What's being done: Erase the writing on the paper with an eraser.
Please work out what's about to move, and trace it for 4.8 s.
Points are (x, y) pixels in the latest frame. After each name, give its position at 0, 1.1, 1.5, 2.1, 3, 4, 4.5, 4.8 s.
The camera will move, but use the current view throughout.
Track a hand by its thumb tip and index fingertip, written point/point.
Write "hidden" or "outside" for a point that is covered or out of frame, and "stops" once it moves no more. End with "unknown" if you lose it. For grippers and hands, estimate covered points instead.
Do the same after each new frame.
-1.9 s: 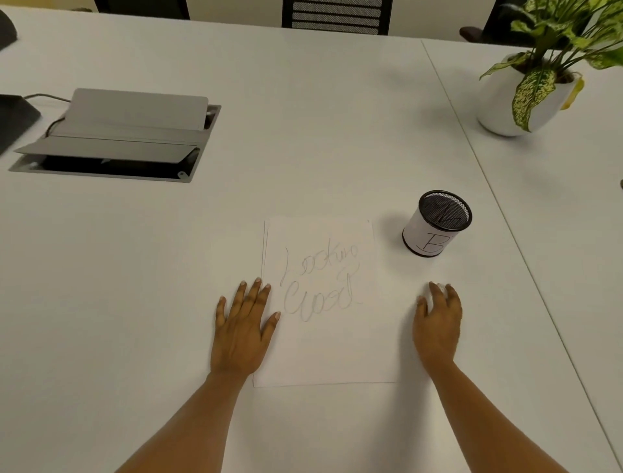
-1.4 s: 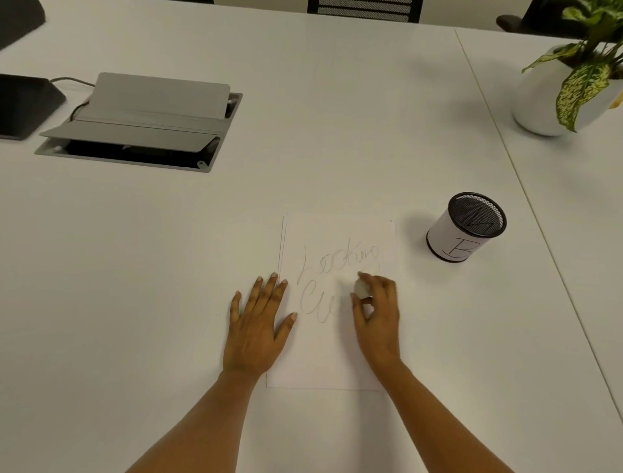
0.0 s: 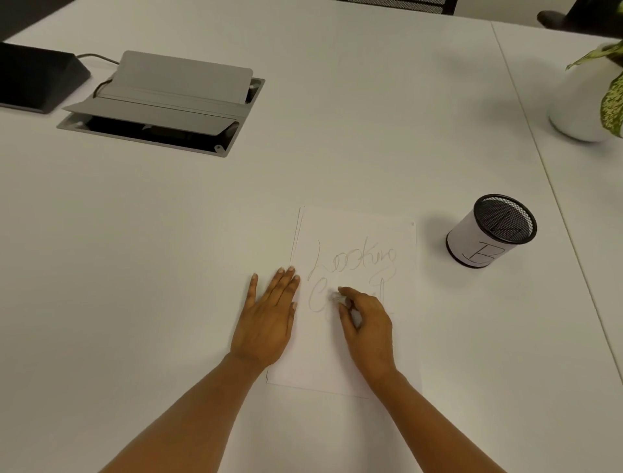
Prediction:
small white eraser: (340, 297) (308, 283) (309, 267) (317, 248) (311, 286) (309, 288) (311, 268) (320, 261)
left hand: (293, 301)/(294, 278) (299, 290)/(287, 255) (299, 291)/(287, 256) (294, 290)/(287, 255) (295, 291)/(287, 256) (300, 289)/(286, 256) (300, 290)/(287, 256) (292, 290)/(285, 256)
right hand: (341, 303)/(340, 286) (307, 289)/(303, 284) (313, 266)/(310, 261) (322, 247)/(319, 246) (312, 284)/(311, 285) (310, 286)/(309, 286) (313, 268)/(312, 272) (322, 259)/(320, 259)

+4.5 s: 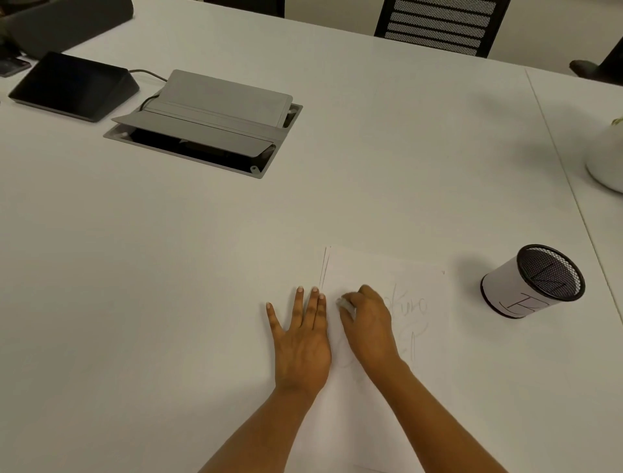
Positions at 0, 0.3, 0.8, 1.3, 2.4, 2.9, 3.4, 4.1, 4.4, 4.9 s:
small white eraser: (346, 304) (355, 298) (352, 286) (350, 323) (360, 324) (354, 325) (347, 326) (361, 301) (378, 292) (401, 298)
left hand: (329, 323)/(319, 287) (320, 322)/(318, 287) (326, 322)/(319, 285) (319, 324)/(319, 286) (312, 333)/(315, 298) (316, 341)/(316, 300) (317, 336)/(316, 301) (312, 337)/(315, 301) (312, 343)/(315, 301) (322, 334)/(315, 304)
right hand: (344, 301)/(342, 305) (354, 293)/(350, 292) (354, 280)/(352, 287) (349, 319)/(348, 328) (362, 323)/(366, 334) (352, 326)/(354, 336) (347, 321)/(350, 336) (360, 299)/(364, 311) (373, 293)/(376, 308) (401, 291)/(404, 309)

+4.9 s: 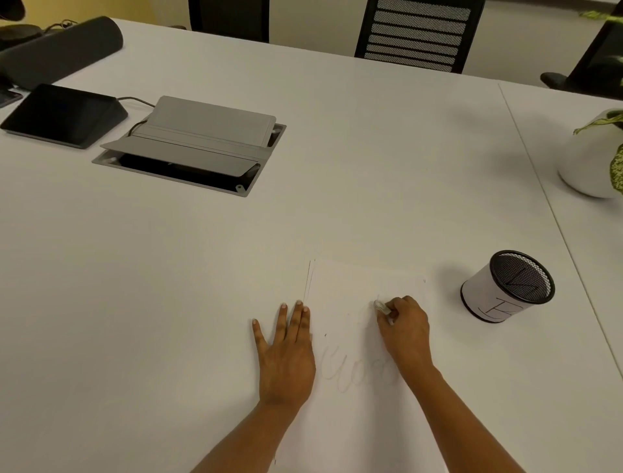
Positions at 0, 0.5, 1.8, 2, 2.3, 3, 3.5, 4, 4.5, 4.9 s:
small white eraser: (383, 308) (380, 309) (347, 322) (371, 296) (358, 330) (375, 313) (365, 304) (361, 323) (374, 294) (380, 303)
left hand: (307, 348)/(300, 318) (379, 351)/(330, 289) (362, 337)/(332, 288) (381, 353)/(330, 288) (375, 347)/(332, 288) (381, 352)/(331, 288) (377, 349)/(330, 289) (377, 346)/(331, 293) (379, 350)/(331, 289) (380, 352)/(330, 289)
right hand: (382, 301)/(387, 319) (377, 307)/(379, 314) (345, 314)/(346, 322) (369, 289)/(372, 301) (356, 321)/(360, 331) (371, 308)/(377, 322) (365, 296)/(368, 307) (359, 320)/(360, 322) (373, 291)/(375, 305) (379, 295)/(382, 307)

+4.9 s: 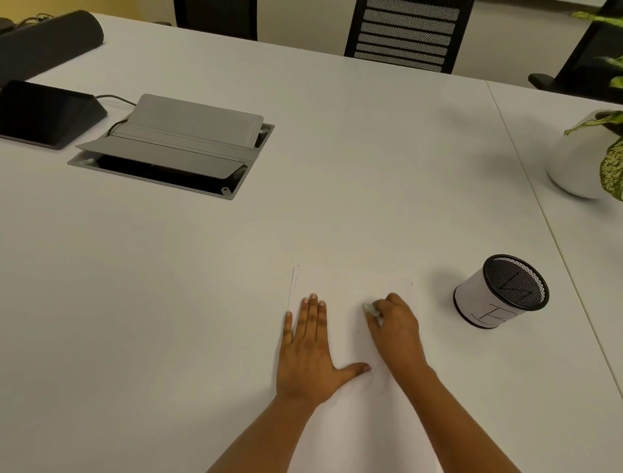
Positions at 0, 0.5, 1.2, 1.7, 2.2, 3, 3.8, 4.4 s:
small white eraser: (371, 310) (354, 335) (340, 329) (350, 334) (377, 313) (373, 337) (388, 322) (399, 321)
left hand: (371, 363)/(319, 296) (367, 358)/(321, 298) (359, 350)/(323, 308) (366, 353)/(321, 304) (372, 360)/(320, 300) stops
right hand: (370, 302)/(374, 314) (349, 332)/(350, 337) (340, 320)/(340, 327) (345, 328)/(347, 334) (373, 317)/(375, 332) (372, 333)/(378, 350) (388, 318)/(395, 335) (397, 316)/(405, 332)

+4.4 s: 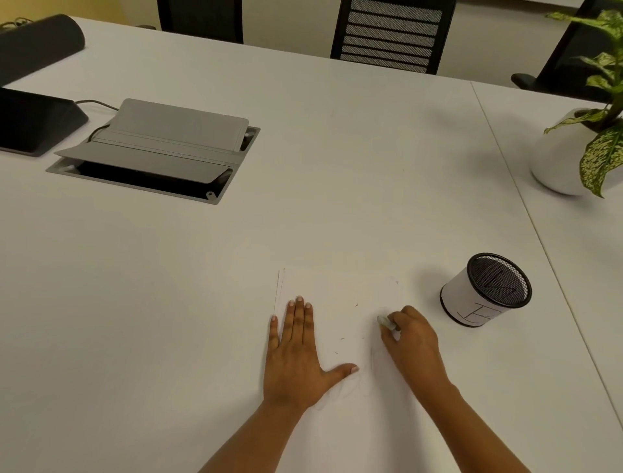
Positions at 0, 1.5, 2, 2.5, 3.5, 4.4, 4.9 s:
small white eraser: (386, 323) (364, 347) (353, 364) (375, 342) (372, 343) (385, 298) (381, 313)
left hand: (358, 363)/(306, 302) (358, 362)/(306, 299) (336, 336)/(305, 309) (336, 336)/(304, 309) (337, 337)/(306, 306) (335, 333)/(303, 308) (337, 338)/(304, 299)
right hand: (384, 318)/(392, 334) (360, 346)/(367, 361) (352, 361)/(349, 351) (375, 344)/(373, 351) (367, 359)/(369, 351) (386, 299)/(387, 310) (376, 310)/(377, 303)

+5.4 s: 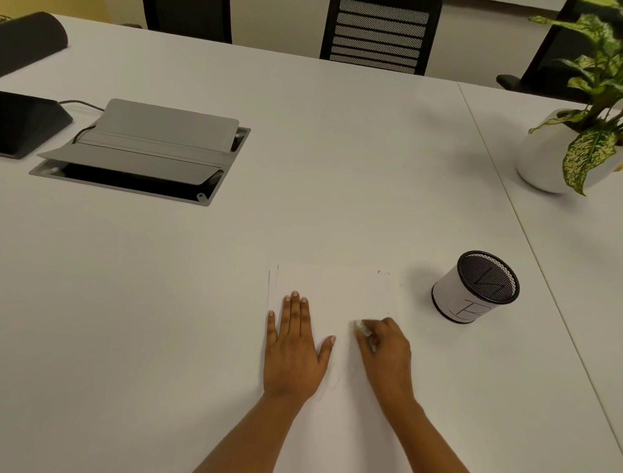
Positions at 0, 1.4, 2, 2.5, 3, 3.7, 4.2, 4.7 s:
small white eraser: (363, 329) (304, 376) (296, 379) (288, 380) (294, 371) (300, 390) (303, 392) (306, 394)
left hand: (332, 333)/(301, 294) (306, 428)/(284, 318) (304, 425)/(287, 320) (303, 419)/(288, 320) (304, 422)/(286, 319) stops
right hand: (361, 325)/(362, 322) (304, 375)/(305, 370) (293, 372)/(300, 370) (284, 387)/(288, 386) (288, 365)/(297, 369) (293, 408)/(302, 407) (301, 407)/(309, 410) (298, 413)/(309, 415)

